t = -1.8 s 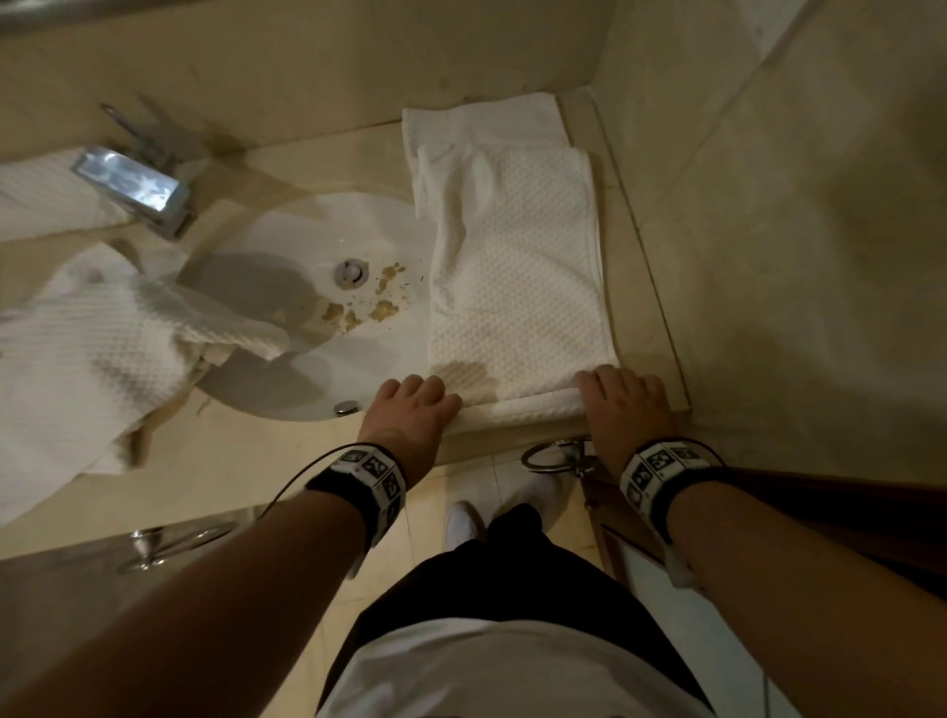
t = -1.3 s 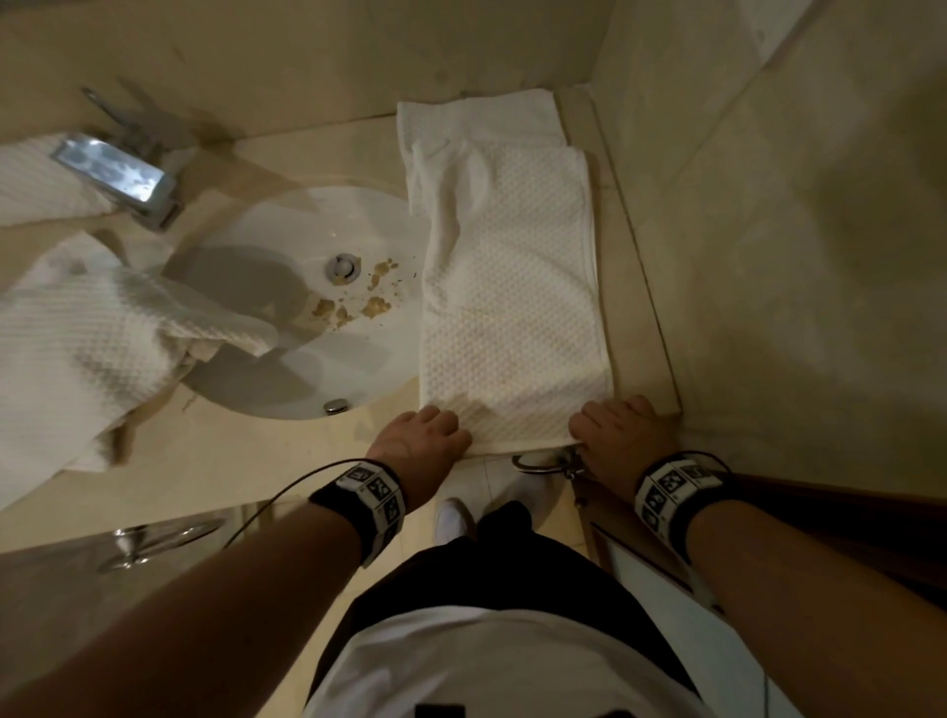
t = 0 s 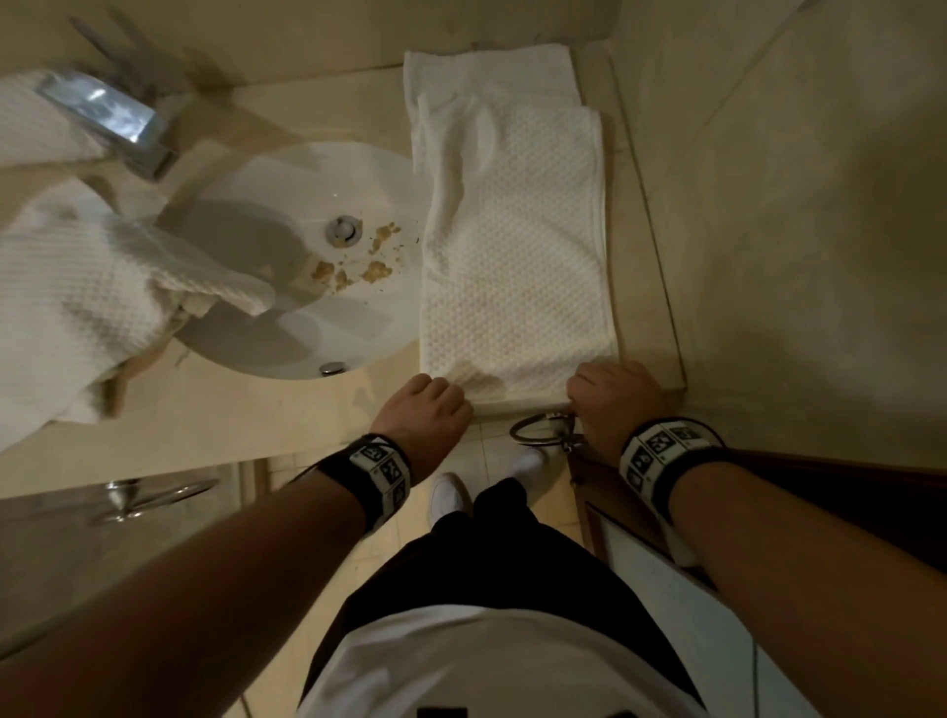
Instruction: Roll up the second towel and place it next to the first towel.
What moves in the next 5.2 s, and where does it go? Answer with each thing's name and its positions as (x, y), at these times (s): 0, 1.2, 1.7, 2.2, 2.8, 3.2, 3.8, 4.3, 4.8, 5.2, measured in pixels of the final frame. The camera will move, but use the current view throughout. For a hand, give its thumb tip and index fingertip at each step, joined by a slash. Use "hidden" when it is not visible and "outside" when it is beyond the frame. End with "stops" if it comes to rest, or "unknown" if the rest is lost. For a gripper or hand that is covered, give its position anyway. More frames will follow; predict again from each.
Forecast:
white waffle-textured towel: (512, 234) (513, 223) (516, 219) (515, 222) (517, 226) (515, 216) (516, 209) (515, 229) (521, 244) (520, 230)
left hand: (435, 440)/(445, 424) (479, 422)/(486, 386) (480, 368)/(501, 353) (489, 378)/(496, 366) (497, 391)/(510, 360) (496, 376)/(504, 345) (531, 351)/(503, 318) (534, 381)/(506, 355) (506, 463)/(498, 387) (536, 411)/(498, 356)
right hand: (594, 424)/(589, 417) (553, 402)/(564, 380) (572, 375)/(564, 358) (564, 376)/(571, 369) (574, 414)/(567, 386) (568, 366)/(564, 355) (563, 332)/(552, 320) (576, 394)/(559, 359) (575, 423)/(565, 380) (583, 393)/(568, 367)

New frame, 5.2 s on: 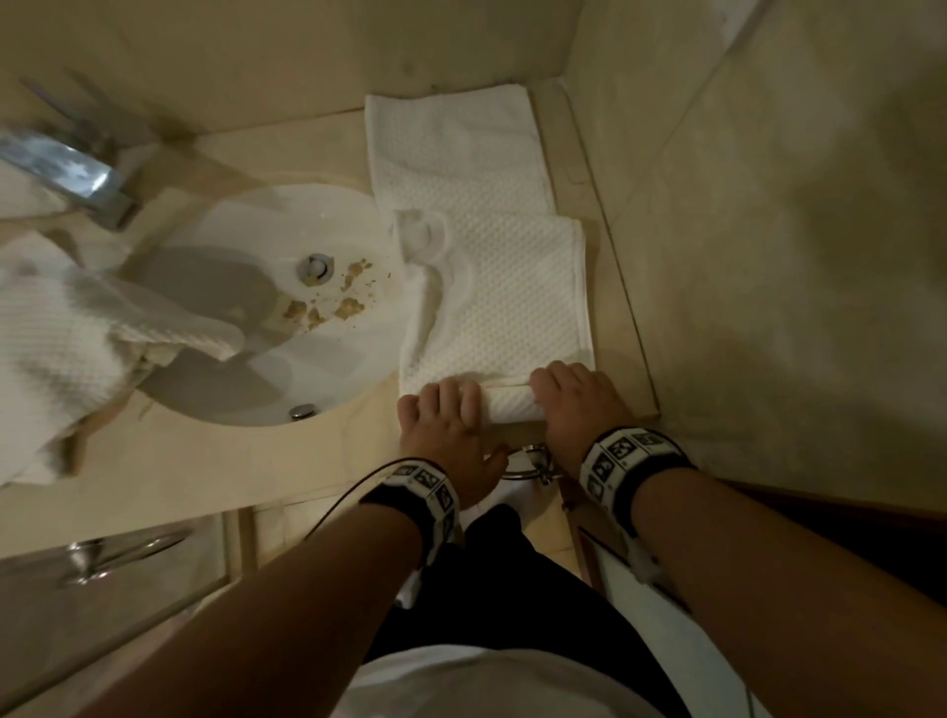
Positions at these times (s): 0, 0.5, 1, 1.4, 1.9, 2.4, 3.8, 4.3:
white waffle-textured towel: (482, 266) (482, 262) (480, 246) (482, 242) (485, 268) (488, 278) (473, 287) (475, 280)
left hand: (508, 447)/(468, 392) (498, 401)/(471, 350) (489, 406)/(476, 354) (495, 393)/(484, 314) (529, 456)/(499, 377) (525, 472)/(498, 396) (478, 467)/(462, 392) (478, 432)/(469, 375)
right hand: (555, 426)/(538, 400) (547, 400)/(536, 376) (527, 375)/(510, 345) (514, 385)/(511, 321) (538, 447)/(532, 386) (541, 468)/(525, 403) (517, 453)/(510, 403) (511, 455)/(499, 382)

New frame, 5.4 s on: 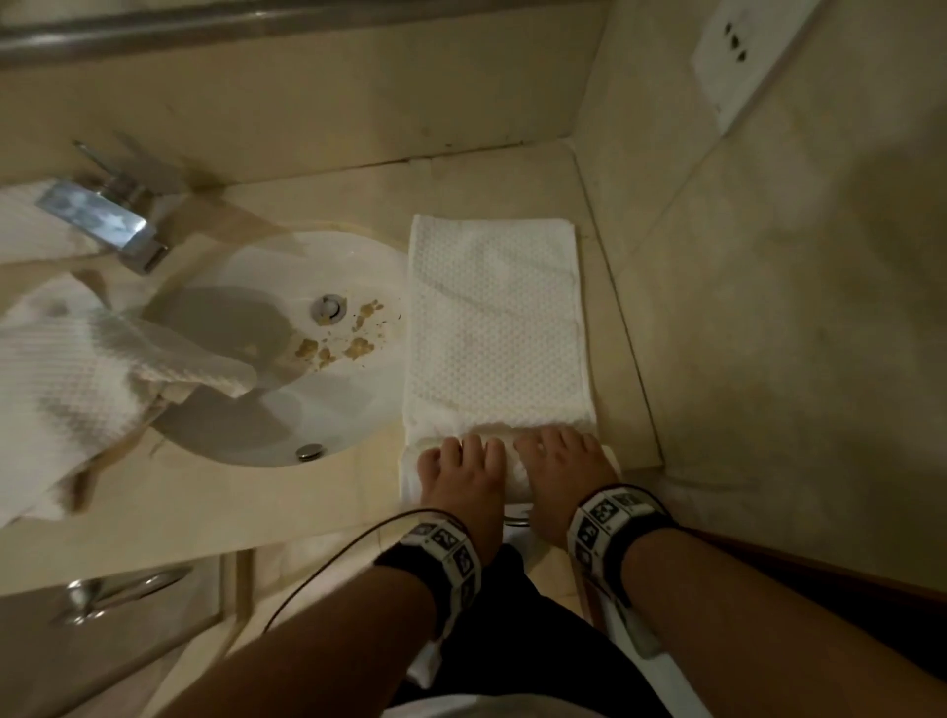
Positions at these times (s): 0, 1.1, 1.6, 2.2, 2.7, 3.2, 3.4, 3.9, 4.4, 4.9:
white waffle-textured towel: (499, 363) (500, 333) (500, 374) (505, 372) (499, 361) (502, 355) (504, 359) (529, 421) (528, 396) (526, 372)
left hand: (485, 517)/(491, 451) (498, 432)/(493, 389) (502, 477)/(492, 421) (514, 454)/(489, 403) (488, 453)/(491, 384) (504, 431)/(491, 363) (503, 433)/(489, 363) (511, 504)/(513, 437) (528, 460)/(509, 383) (508, 424)/(505, 363)
right hand: (524, 503)/(518, 440) (511, 440)/(516, 392) (524, 481)/(512, 417) (526, 515)/(516, 428) (496, 429)/(503, 379) (517, 431)/(502, 358) (520, 434)/(503, 358) (545, 505)/(533, 426) (543, 478)/(535, 398) (517, 411)/(521, 350)

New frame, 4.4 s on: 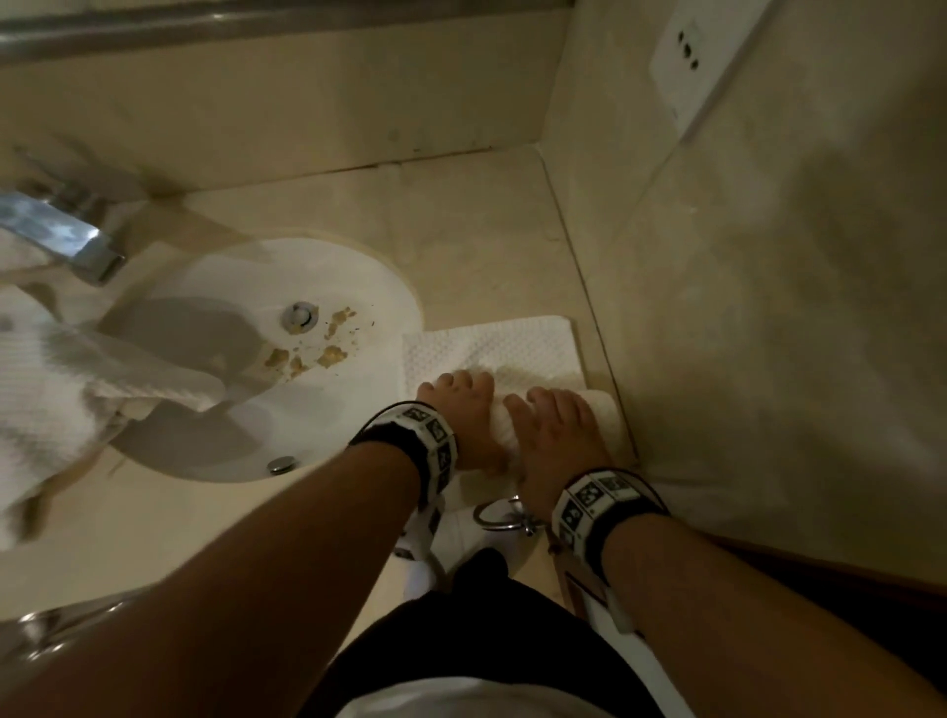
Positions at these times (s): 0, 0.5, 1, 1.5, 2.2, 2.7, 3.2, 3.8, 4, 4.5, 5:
white waffle-textured towel: (503, 400) (500, 376) (499, 384) (497, 439) (496, 415) (474, 381) (272, 331) outside outside outside outside
left hand: (504, 463)/(484, 387) (483, 428)/(479, 368) (497, 434)/(477, 369) (475, 488)/(477, 410) (409, 380)/(416, 441) (400, 353)/(404, 366) (145, 344)/(163, 368) outside outside outside outside
right hand: (520, 481)/(510, 402) (492, 415)/(494, 354) (510, 417)/(495, 354) (495, 472)/(500, 396) (504, 449)/(492, 379) (468, 383)/(519, 341) (350, 243)/(408, 271) outside outside outside outside

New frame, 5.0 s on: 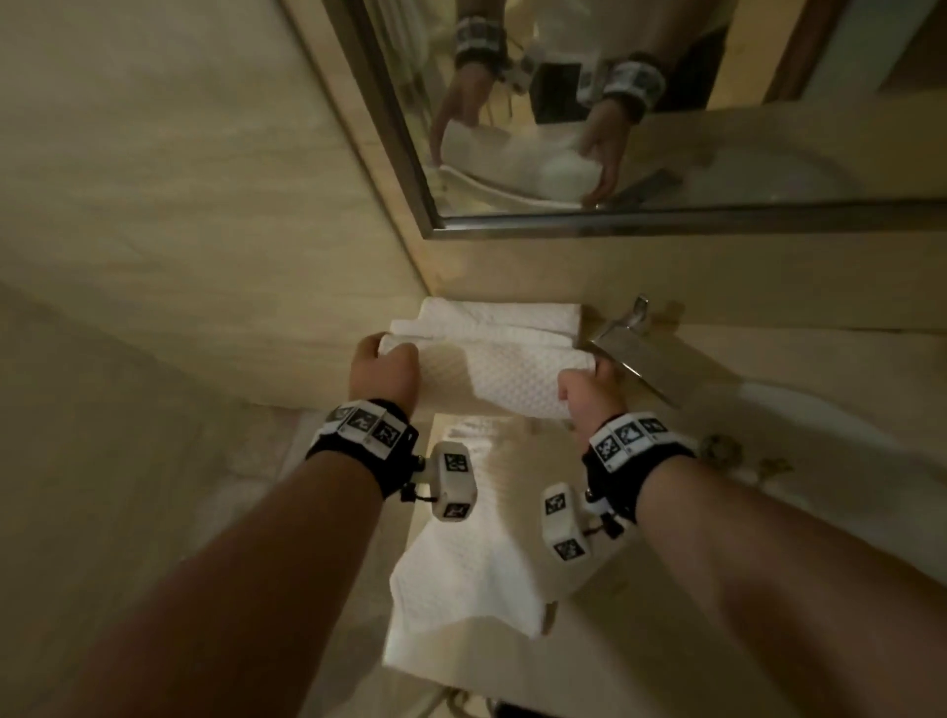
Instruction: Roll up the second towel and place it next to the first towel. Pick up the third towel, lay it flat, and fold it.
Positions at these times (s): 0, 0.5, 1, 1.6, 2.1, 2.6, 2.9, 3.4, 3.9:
white waffle-textured towel: (488, 376) (500, 424) (502, 394) (492, 378) (484, 380) stops
white waffle-textured towel: (496, 540) (496, 540) (496, 540) (496, 540) (496, 540) (579, 620) (683, 644) outside outside
left hand: (401, 354)/(398, 340) (427, 393)/(416, 411) (438, 361)/(408, 354) (479, 353)/(445, 366) (486, 416)/(458, 419) (582, 618)/(561, 539) (670, 601)/(640, 578) outside outside
right hand: (567, 391)/(572, 362) (555, 413)/(571, 394) (553, 381)/(578, 376) (544, 370)/(569, 393) (557, 421)/(586, 431) (605, 591)/(658, 550) (717, 651)/(747, 606) outside outside

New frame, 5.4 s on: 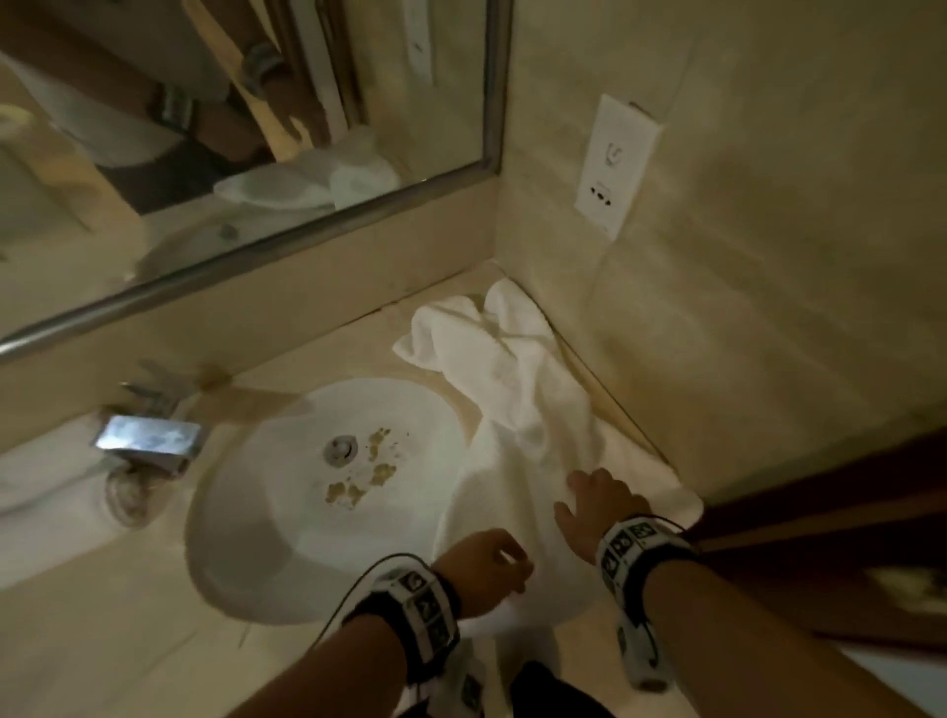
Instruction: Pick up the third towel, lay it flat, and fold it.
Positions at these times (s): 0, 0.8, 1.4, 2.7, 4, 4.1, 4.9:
white waffle-textured towel: (533, 452) (515, 455) (485, 445) (455, 422) (514, 474) (517, 469) (544, 448)
left hand: (535, 562)/(530, 561) (419, 436)/(420, 449) (406, 371)/(414, 376) (320, 297)/(320, 308) (486, 605)/(486, 608) (502, 609)/(512, 607) (633, 575)/(601, 561)
right hand: (557, 501)/(569, 480) (460, 392)/(470, 349) (473, 342)/(494, 322) (484, 336)/(491, 326) (448, 556)/(464, 592) (469, 544)/(476, 567) (638, 525)/(656, 523)

